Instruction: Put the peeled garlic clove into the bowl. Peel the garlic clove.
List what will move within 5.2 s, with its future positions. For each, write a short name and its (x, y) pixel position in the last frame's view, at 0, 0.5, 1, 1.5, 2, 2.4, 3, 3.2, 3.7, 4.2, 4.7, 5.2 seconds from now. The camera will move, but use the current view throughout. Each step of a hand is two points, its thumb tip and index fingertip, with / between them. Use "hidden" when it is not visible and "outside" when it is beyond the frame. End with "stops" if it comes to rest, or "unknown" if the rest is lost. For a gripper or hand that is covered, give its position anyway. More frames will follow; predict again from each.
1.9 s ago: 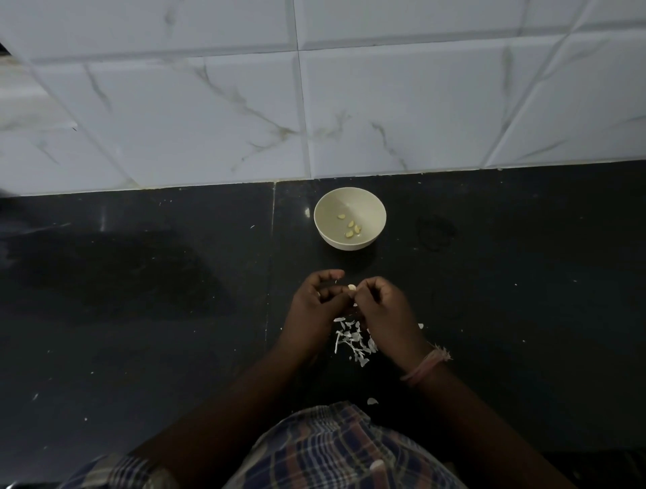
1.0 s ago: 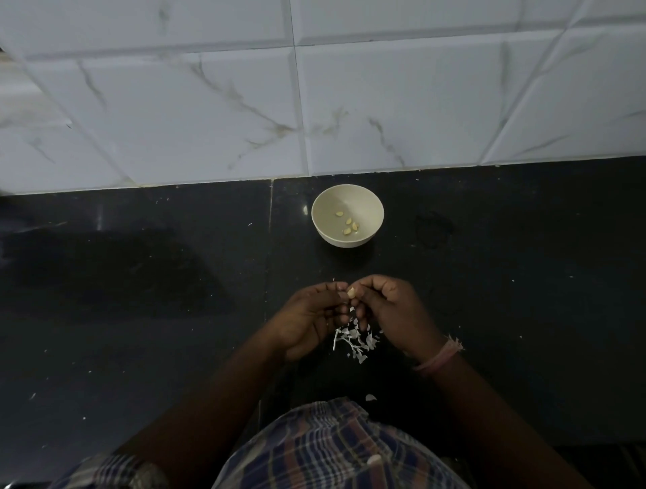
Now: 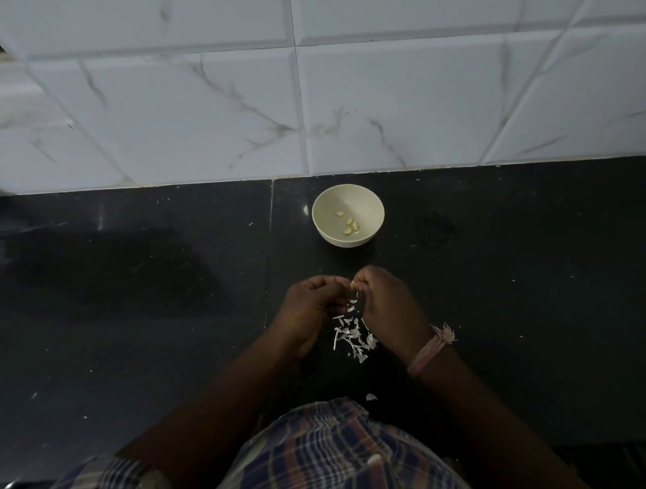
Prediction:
small pale garlic clove: (351, 284) (347, 281) (349, 279) (351, 277) (347, 276) (349, 276) (351, 281) (348, 284) (345, 287) (356, 230) (353, 229) (359, 248)
left hand: (342, 290)/(349, 288) (344, 286)/(351, 280) (345, 285)/(355, 279) (347, 283)/(353, 275) (341, 282)/(333, 275) (346, 284)/(336, 276) (348, 292)/(344, 283) (345, 294)/(340, 286) (340, 293)/(332, 288) (324, 257)/(331, 249) (329, 253)/(338, 239) (331, 278)/(338, 264)
right hand: (364, 292)/(353, 287) (351, 288)/(351, 270) (351, 285)/(350, 274) (362, 276)/(362, 271) (362, 276)/(359, 268) (355, 282)/(353, 278) (355, 284)/(353, 287) (372, 289)/(367, 302) (352, 292)/(348, 280) (355, 238)/(353, 234) (356, 237)/(350, 241) (365, 257)/(360, 252)

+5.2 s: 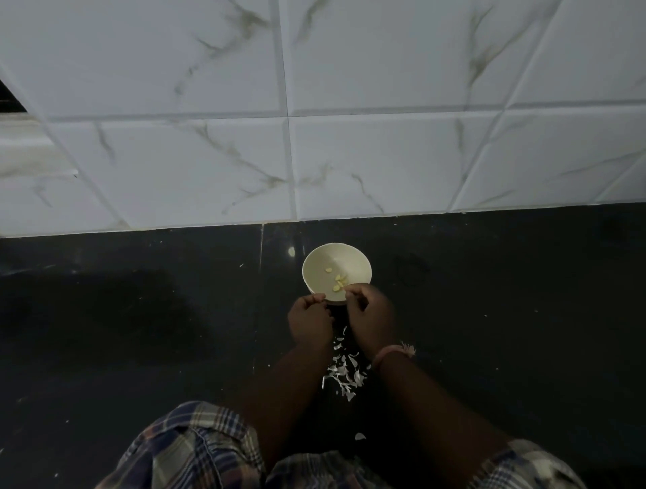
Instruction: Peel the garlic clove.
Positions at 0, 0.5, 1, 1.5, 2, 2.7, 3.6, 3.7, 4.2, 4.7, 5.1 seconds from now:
garlic clove with pinkish skin: hidden (401, 358) (399, 358) (400, 354) (386, 336) (344, 341) (343, 338) (345, 337) (345, 338) (342, 331) (329, 325)
left hand: (319, 315)/(325, 301) (362, 340)/(370, 334) (384, 370)/(394, 364) (365, 349)/(373, 343) (350, 345)/(357, 337) (344, 347)/(344, 339) (341, 342)/(346, 338) (341, 341)/(347, 336) (341, 341)/(347, 336) (339, 337)/(344, 332) (328, 331)/(335, 324)
right hand: (350, 295)/(346, 290) (415, 347)/(411, 339) (404, 370)/(402, 355) (404, 358)/(400, 358) (385, 342)/(385, 333) (348, 344)/(348, 333) (348, 341)/(344, 343) (349, 339)/(344, 342) (347, 341)/(342, 345) (347, 332)/(343, 336) (356, 329)/(351, 336)

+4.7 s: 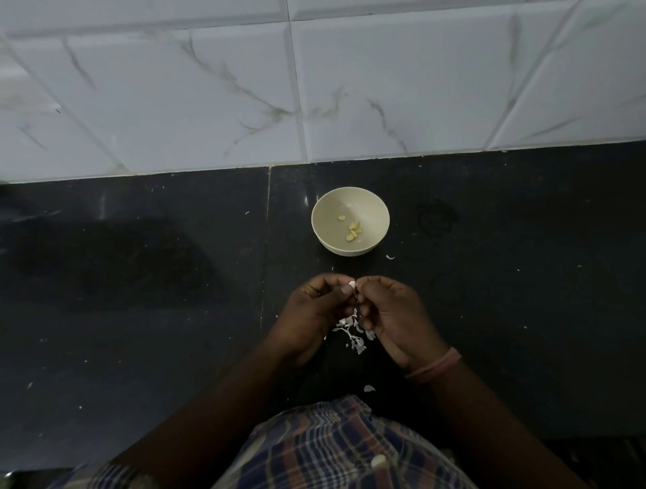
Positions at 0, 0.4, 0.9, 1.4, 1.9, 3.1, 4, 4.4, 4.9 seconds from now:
garlic clove with pinkish skin: (352, 285) (338, 278) (347, 287) (348, 281) (346, 283) (353, 294) (348, 285) stops
left hand: (349, 291)/(355, 286) (337, 285)/(345, 277) (339, 290)/(353, 287) (346, 289)/(348, 283) (345, 287)/(349, 288) (350, 298)/(357, 293) (341, 287)/(347, 282) (347, 290)/(352, 286) (350, 291)/(357, 287)
right hand: (358, 286)/(353, 291) (369, 283)/(363, 291) (355, 287)/(350, 277) (354, 285)/(350, 285) (354, 289)/(346, 283) (366, 280)/(362, 280) (358, 287)/(353, 289) (352, 291)/(353, 295) (350, 290)/(351, 298)

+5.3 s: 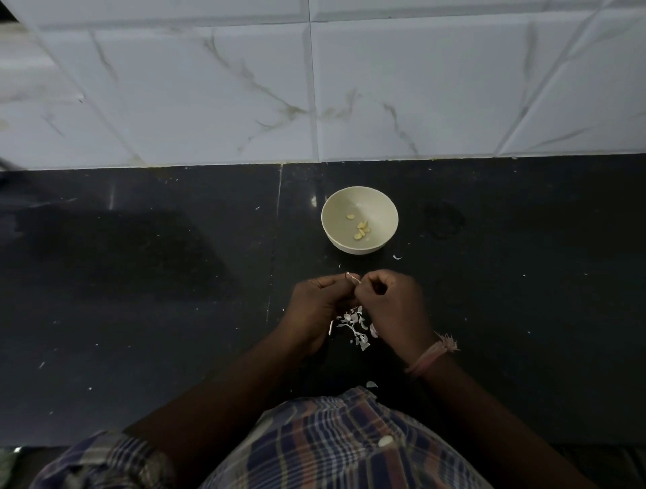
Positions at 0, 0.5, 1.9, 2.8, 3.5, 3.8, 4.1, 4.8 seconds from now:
left hand: (356, 283)/(364, 282) (350, 285)/(356, 279) (351, 291)/(356, 285) (349, 297)/(351, 289) (348, 294)/(349, 287) (349, 294)/(350, 284) (350, 289)/(352, 282) (340, 282)/(350, 280)
right hand: (358, 286)/(357, 294) (362, 285)/(357, 290) (377, 286)/(371, 296) (355, 290)/(356, 289) (349, 288)/(353, 291) (348, 288)/(352, 293) (349, 284)/(353, 289) (358, 283)/(355, 281)

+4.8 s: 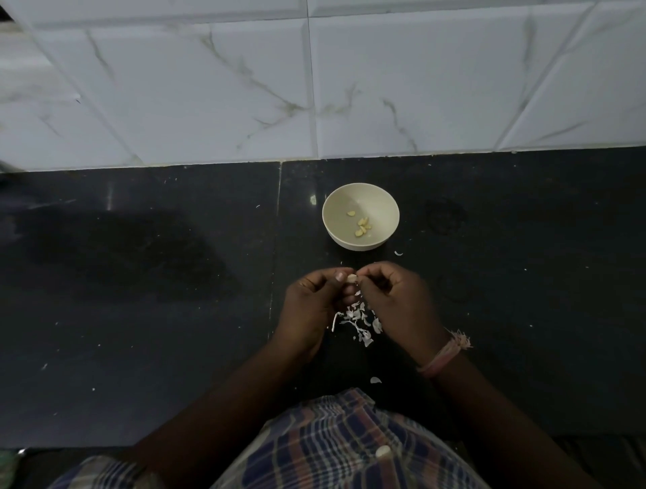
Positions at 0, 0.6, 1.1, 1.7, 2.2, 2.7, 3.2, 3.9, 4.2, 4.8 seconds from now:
left hand: (342, 278)/(353, 276) (349, 278)/(352, 273) (350, 274)/(347, 265) (354, 284)/(352, 268) (349, 277)/(352, 268) (347, 278)/(344, 269) (352, 287)/(348, 276) (353, 285)/(351, 274) (355, 286)/(352, 271) (347, 280)/(351, 270)
right hand: (360, 279)/(358, 278) (355, 276)/(356, 279) (354, 275)/(358, 276) (366, 270)/(364, 271) (381, 264)/(377, 275) (363, 275)/(359, 272) (356, 284)/(360, 286) (358, 289)/(361, 289) (361, 283)/(366, 283) (371, 267)/(375, 279)

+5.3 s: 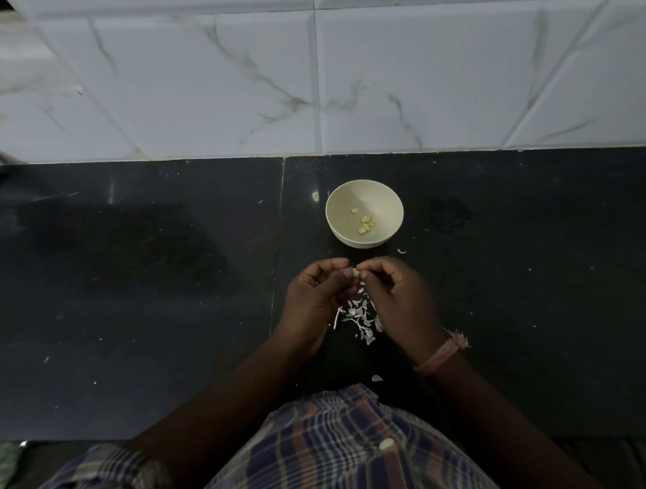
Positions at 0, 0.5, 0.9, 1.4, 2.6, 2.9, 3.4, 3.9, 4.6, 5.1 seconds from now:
garlic clove with pinkish skin: (356, 272) (354, 270) (353, 271) (356, 270) (347, 271) (347, 273) (346, 274) (346, 278) (341, 270) (331, 264)
left hand: (350, 275)/(347, 265) (352, 276)/(350, 266) (348, 275)/(349, 268) (350, 275)/(353, 266) (346, 274)/(348, 266) (346, 279)/(340, 266) (342, 281)/(339, 270) (344, 283)/(338, 275) (339, 277)/(340, 267) (329, 264)/(341, 262)
right hand: (367, 274)/(360, 268) (360, 277)/(360, 274) (355, 274)/(355, 278) (360, 273)/(362, 279) (366, 268)/(369, 282) (368, 275)/(366, 270) (365, 274)/(369, 280) (369, 287)/(357, 274) stops

